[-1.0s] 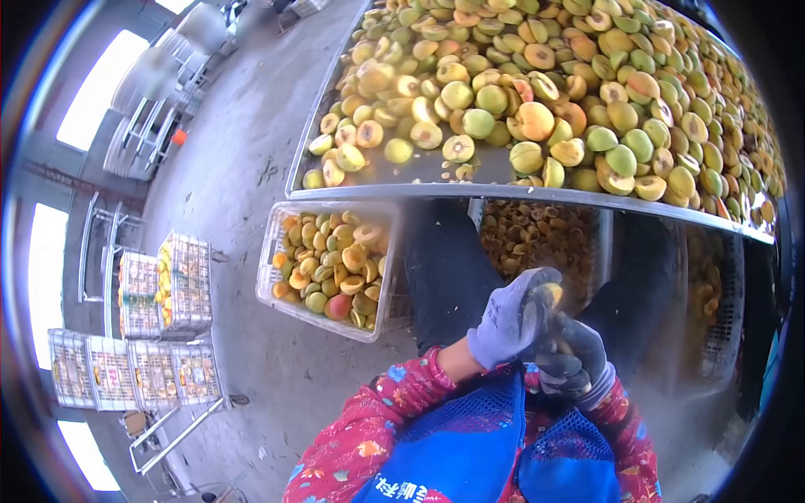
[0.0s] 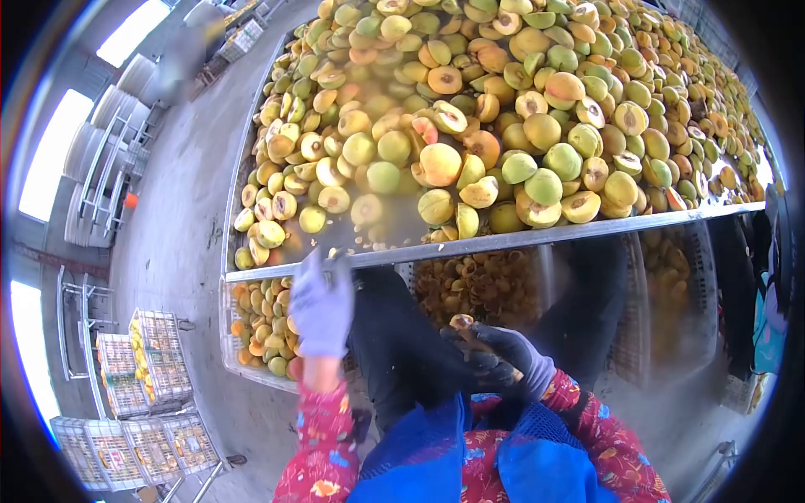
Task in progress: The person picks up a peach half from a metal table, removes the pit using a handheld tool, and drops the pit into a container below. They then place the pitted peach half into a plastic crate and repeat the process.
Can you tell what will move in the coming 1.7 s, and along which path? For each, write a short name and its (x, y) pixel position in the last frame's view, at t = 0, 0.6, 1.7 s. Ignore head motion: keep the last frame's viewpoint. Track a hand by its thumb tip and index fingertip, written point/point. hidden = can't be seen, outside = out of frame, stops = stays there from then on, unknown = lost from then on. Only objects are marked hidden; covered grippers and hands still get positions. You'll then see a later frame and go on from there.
yellow peach: (435, 206) (429, 257) (417, 267)
metal pitting tool: (475, 338) (504, 300) (450, 257)
left hand: (343, 261)/(317, 250) (403, 254)/(422, 234) (429, 295)/(380, 243)
right hand: (482, 326)/(457, 339) (484, 317)/(486, 292) (441, 260)/(437, 267)

